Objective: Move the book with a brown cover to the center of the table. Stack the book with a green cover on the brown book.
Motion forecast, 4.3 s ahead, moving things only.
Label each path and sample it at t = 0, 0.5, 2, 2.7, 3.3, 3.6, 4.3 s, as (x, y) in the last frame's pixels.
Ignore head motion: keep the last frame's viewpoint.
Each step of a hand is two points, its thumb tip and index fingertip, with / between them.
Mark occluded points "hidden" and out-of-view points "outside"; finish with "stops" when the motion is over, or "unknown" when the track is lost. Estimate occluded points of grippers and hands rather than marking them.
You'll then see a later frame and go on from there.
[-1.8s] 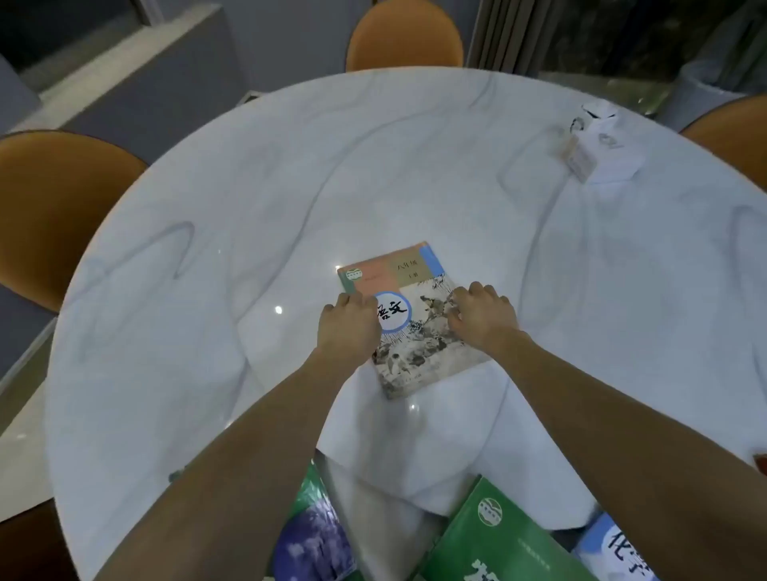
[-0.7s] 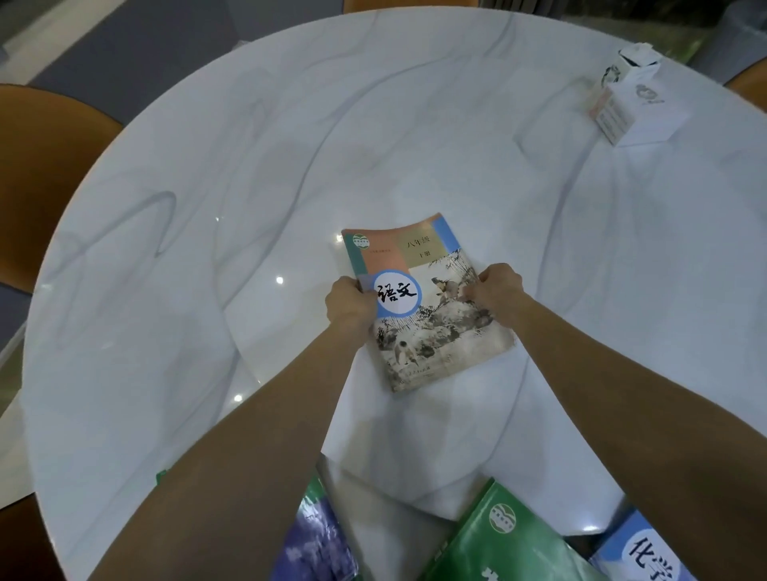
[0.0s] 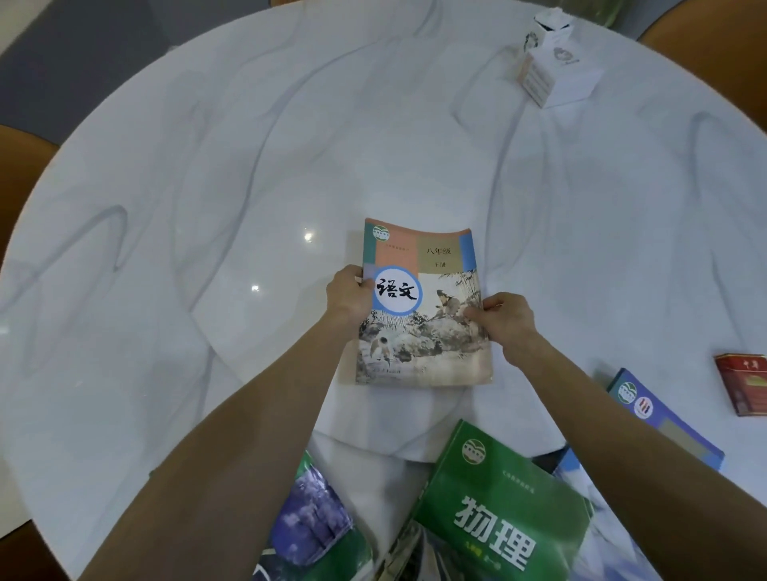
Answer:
brown Chinese textbook: (422, 304) (419, 309) (420, 328) (420, 328) (420, 328) (420, 328) hidden
green physics textbook: (485, 539) (485, 539) (485, 539) (473, 548) (475, 540) (471, 480) (430, 327)
left hand: (365, 278)/(362, 274) (355, 298)/(355, 295) (431, 474)/(426, 445) (424, 518)/(422, 483) (423, 499)/(427, 467) (406, 451)/(407, 425) (364, 318)/(359, 301)
right hand: (464, 309)/(476, 311) (467, 314)/(479, 326) (545, 533)/(547, 520) outside (547, 578)/(554, 573) (551, 505)/(550, 495) (492, 321)/(486, 311)

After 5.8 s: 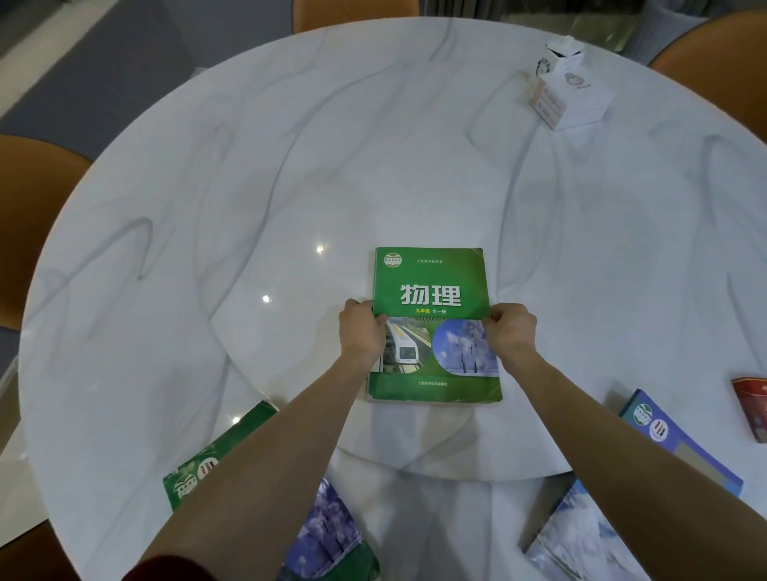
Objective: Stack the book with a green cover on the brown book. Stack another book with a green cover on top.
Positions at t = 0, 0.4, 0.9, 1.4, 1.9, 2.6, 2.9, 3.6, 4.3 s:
green physics textbook: (433, 321) (435, 322) (426, 367) stops
green physics textbook with round sticker: (294, 521) (294, 521) (294, 521) (294, 521) (294, 521) (269, 528) (272, 524) (241, 523) (364, 409)
left hand: (377, 313)/(374, 311) (379, 313)/(374, 311) (365, 323)/(356, 313) (298, 395)/(294, 381) (231, 512)/(227, 491) (207, 564)/(193, 553) (213, 558)/(206, 548) (165, 561)/(156, 529) (300, 405)/(299, 384)
right hand: (498, 324)/(487, 330) (497, 321)/(488, 327) (455, 319)/(460, 316) (371, 386)/(378, 364) (319, 484)/(321, 452) (312, 491)/(334, 490) (319, 488)/(331, 509) (299, 487)/(310, 474) (438, 404)/(438, 357)

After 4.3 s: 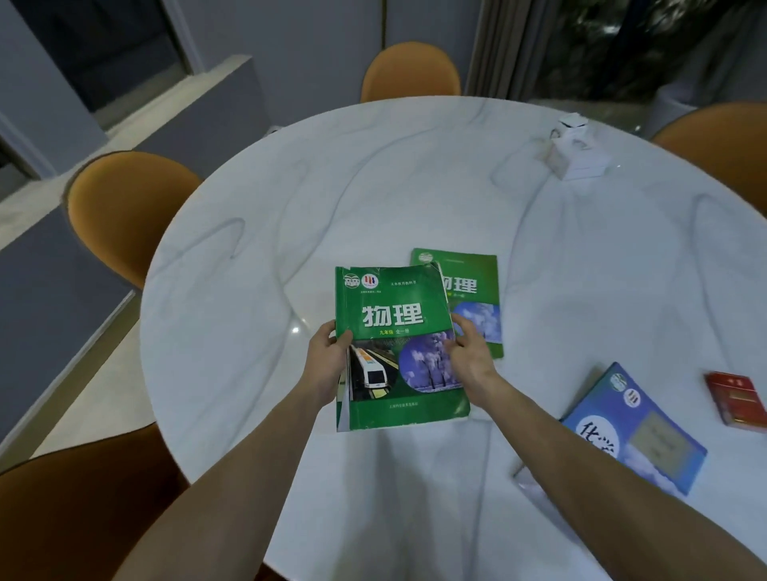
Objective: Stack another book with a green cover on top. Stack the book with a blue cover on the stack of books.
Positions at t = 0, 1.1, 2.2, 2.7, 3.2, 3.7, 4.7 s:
green physics textbook with round sticker: (397, 343) (461, 299) (454, 301) stops
left hand: (352, 332)/(352, 320) (422, 283)/(422, 276) (415, 287)/(408, 287) (448, 297)/(442, 295) (524, 366)/(516, 353) (561, 435)/(557, 424) (563, 430)/(591, 413)
right hand: (452, 344)/(454, 313) (506, 303)/(503, 296) (501, 309)/(501, 309) (519, 332)/(520, 330) (587, 397)/(593, 391) (646, 496)/(662, 488) (660, 503)/(675, 509)

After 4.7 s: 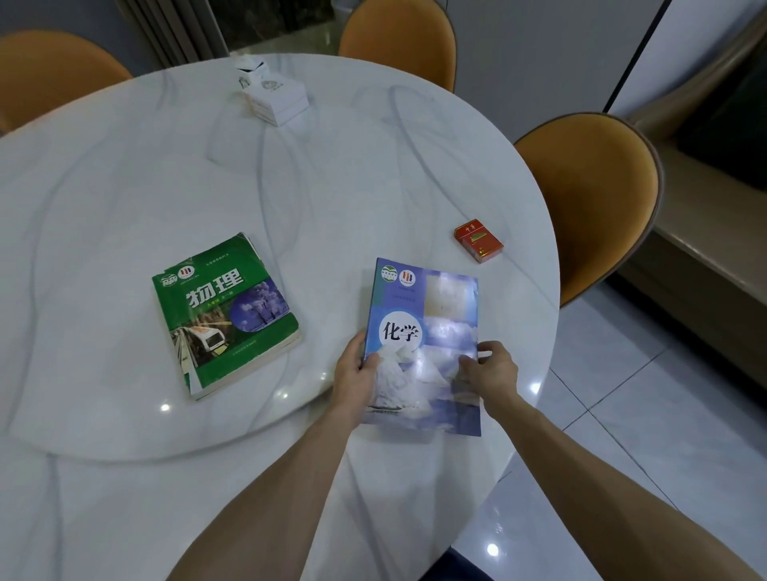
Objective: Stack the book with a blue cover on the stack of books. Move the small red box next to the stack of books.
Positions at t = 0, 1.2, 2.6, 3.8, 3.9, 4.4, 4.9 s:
blue chemistry textbook: (423, 344) (234, 287) (231, 305) (224, 308) stops
left hand: (375, 358)/(382, 330) (173, 321)/(171, 305) (183, 336)/(178, 335) (206, 288)/(205, 284) (228, 282)/(223, 279) (370, 244)/(360, 235) (477, 238)/(462, 219)
right hand: (464, 356)/(476, 351) (271, 261)/(276, 251) (266, 282)/(274, 281) (284, 266)/(295, 254) (307, 261)/(316, 251) (434, 228)/(437, 226) (493, 224)/(495, 220)

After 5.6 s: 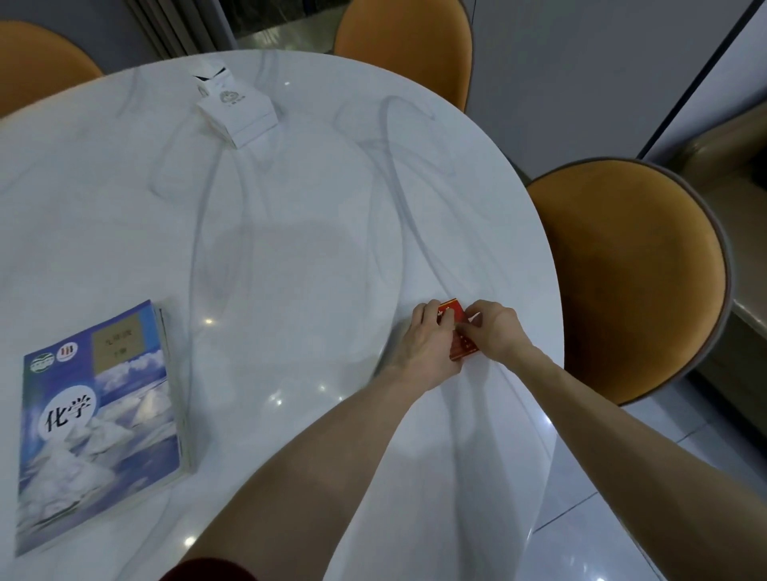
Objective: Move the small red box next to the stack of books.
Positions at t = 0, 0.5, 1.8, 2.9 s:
small red box: (458, 329) (393, 336) outside outside
left hand: (462, 354)/(450, 309) (393, 370)/(381, 314) outside outside
right hand: (460, 321)/(464, 318) (397, 334)/(400, 324) outside outside

